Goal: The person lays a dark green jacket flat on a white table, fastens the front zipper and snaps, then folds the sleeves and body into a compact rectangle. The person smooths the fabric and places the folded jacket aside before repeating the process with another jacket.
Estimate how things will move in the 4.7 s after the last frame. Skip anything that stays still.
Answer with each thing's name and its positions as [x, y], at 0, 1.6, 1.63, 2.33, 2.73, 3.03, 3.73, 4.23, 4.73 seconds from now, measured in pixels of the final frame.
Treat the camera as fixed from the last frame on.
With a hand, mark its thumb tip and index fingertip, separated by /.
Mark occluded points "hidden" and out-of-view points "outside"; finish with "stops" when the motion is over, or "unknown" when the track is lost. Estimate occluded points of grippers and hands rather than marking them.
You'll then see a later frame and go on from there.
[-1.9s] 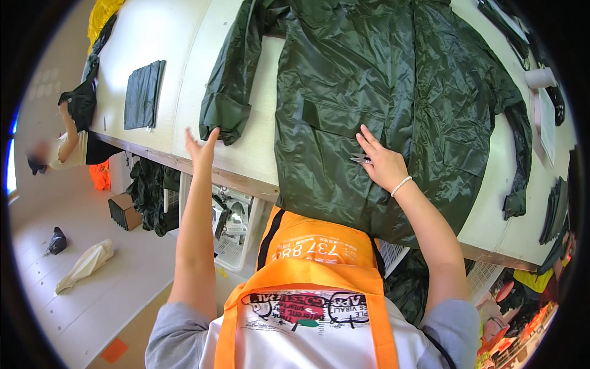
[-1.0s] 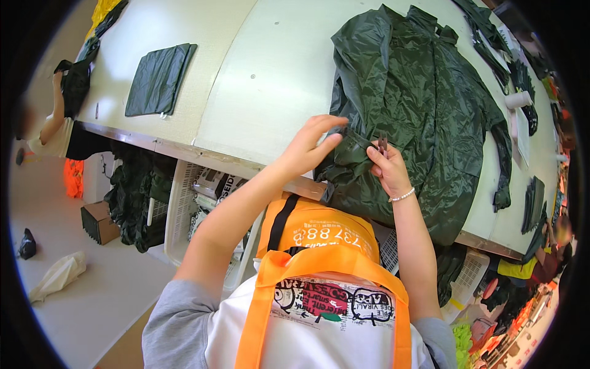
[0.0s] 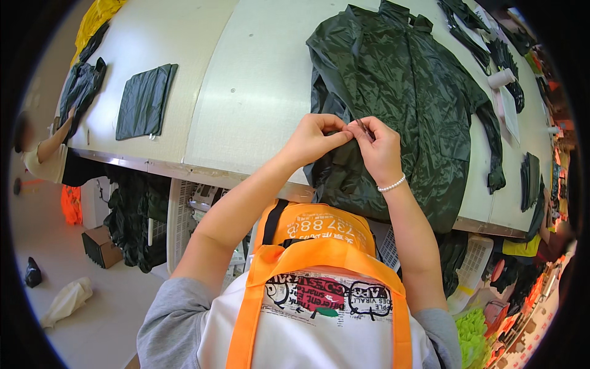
dark green rain jacket: [413, 120] [414, 118] [414, 118] [428, 123] [425, 120] [416, 122] [414, 117] [414, 133] [409, 131]
small thread snips: [365, 130] [346, 129] [346, 129] [346, 135] [346, 139] [346, 142] [387, 158] [412, 169] [388, 168]
left hand: [347, 134]/[347, 135] [339, 116]/[338, 119] [339, 116]/[338, 119] [258, 226]/[253, 214] [356, 144]/[359, 108] [324, 91]/[317, 88] [297, 122]/[288, 128] [324, 146]/[328, 138] [330, 166]/[327, 159]
right hand: [351, 128]/[356, 126] [351, 134]/[355, 134] [351, 135]/[355, 134] [384, 103]/[395, 105] [381, 90]/[389, 99] [329, 147]/[347, 141] [401, 132]/[413, 142] [392, 163]/[404, 173] [371, 176]/[381, 181]

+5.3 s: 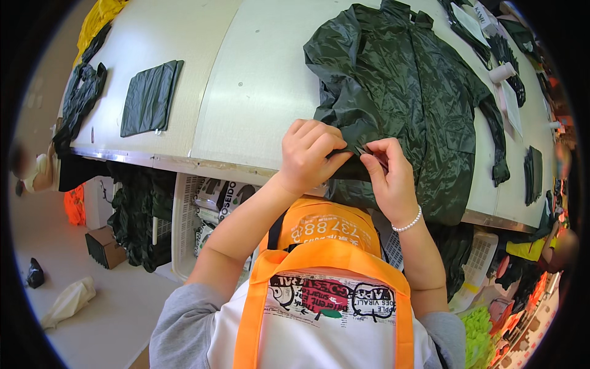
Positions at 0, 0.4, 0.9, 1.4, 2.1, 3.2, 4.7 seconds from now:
dark green rain jacket: [417, 118] [405, 124] [428, 130] [402, 124] [407, 123] [423, 121] [430, 120]
small thread snips: [369, 153] [358, 162] hidden hidden hidden [466, 130] [480, 156]
left hand: [342, 150]/[338, 146] [273, 140]/[275, 130] [400, 175]/[403, 148] [392, 149]/[384, 139] [389, 148]/[382, 139] [445, 132]/[448, 124] [458, 168]/[456, 167]
right hand: [362, 157]/[371, 150] [356, 170]/[368, 160] [448, 188]/[450, 179] [445, 173]/[436, 174] [456, 174]/[449, 174] [457, 132]/[460, 135] [478, 158]/[483, 152]

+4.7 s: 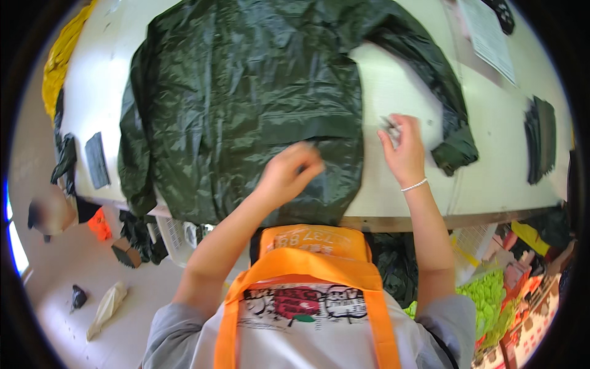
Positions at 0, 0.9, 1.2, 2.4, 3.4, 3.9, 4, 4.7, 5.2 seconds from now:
dark green rain jacket: [226, 125] [213, 165] [206, 172] [199, 172] [200, 177] stops
small thread snips: [392, 129] [392, 210] [421, 212] [393, 206] [382, 218] [416, 210] [396, 214] hidden hidden
left hand: [316, 168]/[311, 166] [321, 170]/[336, 149] [340, 202]/[347, 178] [338, 190]/[344, 190] [341, 196]/[351, 194] [331, 195]/[343, 191] [329, 197]/[340, 194] [320, 112]/[312, 110] [313, 169]/[295, 171]
right hand: [388, 132]/[400, 120] [376, 211]/[376, 213] [398, 202]/[404, 189] [378, 216]/[399, 199] [374, 226]/[387, 216] [380, 220]/[396, 187] [370, 229]/[380, 186] [327, 227]/[350, 235] [413, 215]/[417, 214]

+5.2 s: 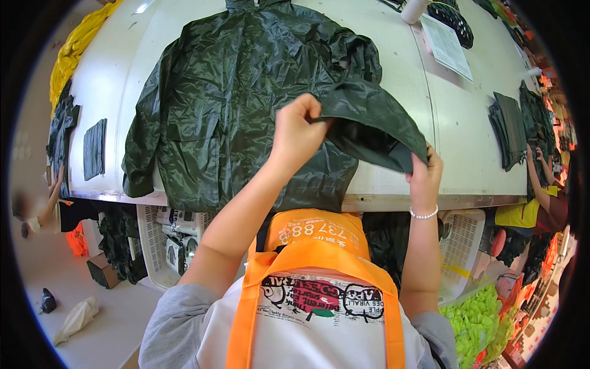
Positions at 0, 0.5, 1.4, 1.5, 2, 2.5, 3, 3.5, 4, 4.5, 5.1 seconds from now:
dark green rain jacket: [230, 118] [230, 119] [241, 117] [241, 115] [241, 119] [233, 128] [252, 92] [245, 102] [250, 105] [232, 89] [234, 80]
small thread snips: hidden hidden [399, 169] [384, 166] [380, 168] [342, 184] [312, 195] [290, 204] [283, 218] [315, 174] [325, 164]
left hand: [325, 122]/[313, 117] [316, 114]/[309, 124] [347, 152]/[348, 150] [352, 158]/[352, 155] [357, 167]/[359, 164] [220, 198]/[205, 177] [228, 93]/[213, 75] [244, 180]/[248, 165] [261, 212]/[265, 205] [280, 173]/[282, 169] [294, 170]/[296, 163]
right hand: [405, 153]/[408, 152] [416, 152]/[415, 170] [393, 175]/[400, 162] [382, 175]/[388, 164] [379, 175]/[385, 166] [308, 210]/[305, 191] [325, 85]/[318, 68] [288, 208]/[287, 190] [291, 213]/[283, 206] [296, 172]/[298, 170] [305, 166]/[306, 165]

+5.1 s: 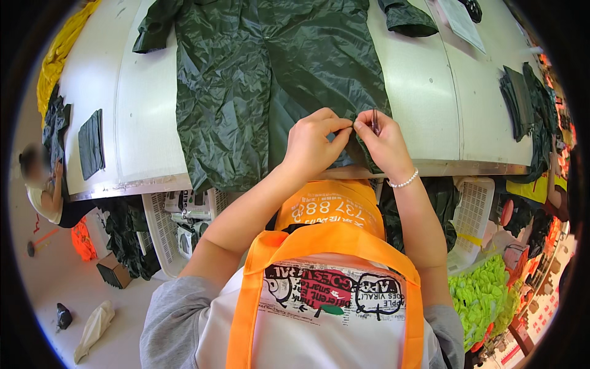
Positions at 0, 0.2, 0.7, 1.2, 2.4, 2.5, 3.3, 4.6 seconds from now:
dark green rain jacket: [272, 32] [271, 34] [272, 33] [271, 32] [267, 48] [265, 44] [266, 56] [206, 65]
small thread snips: [375, 123] [377, 124] [365, 115] [369, 116] [478, 81] [477, 77] [339, 189] [241, 132]
left hand: [345, 129]/[346, 121] [342, 124]/[340, 120] [343, 112]/[341, 110] [347, 117]/[344, 112] [380, 51]/[368, 45] [368, 61]/[355, 58] [260, 190]/[269, 188] [222, 170]/[221, 165]
right hand: [355, 124]/[355, 124] [361, 131]/[359, 128] [362, 123]/[370, 113] [363, 120]/[371, 113] [454, 74]/[454, 76] [458, 66]/[456, 69] [337, 195]/[331, 174] [237, 147]/[244, 134]

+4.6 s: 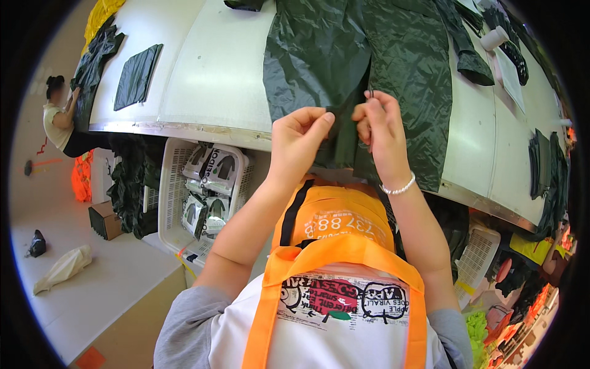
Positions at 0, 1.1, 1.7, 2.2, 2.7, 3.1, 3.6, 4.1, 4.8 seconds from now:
dark green rain jacket: [364, 28] [373, 25] [350, 56] [342, 76] [360, 79] [361, 78] [359, 218] [455, 284] [293, 55]
small thread snips: [371, 94] [365, 115] [474, 150] [504, 166] [507, 118] [507, 118] [507, 118] [507, 118] hidden
left hand: [331, 123]/[329, 119] [346, 109]/[348, 112] [321, 189]/[315, 186] [391, 139]/[393, 112] [372, 121]/[366, 111] [419, 83]/[418, 79] outside/[238, 368] [307, 270]/[345, 253] [178, 146]/[167, 139]
right hand: [363, 105]/[365, 99] [360, 121]/[366, 115] [405, 176]/[411, 172] [500, 174]/[503, 166] [480, 98]/[480, 97] [433, 110]/[419, 103] [427, 177]/[425, 172] [520, 309]/[528, 298] outside

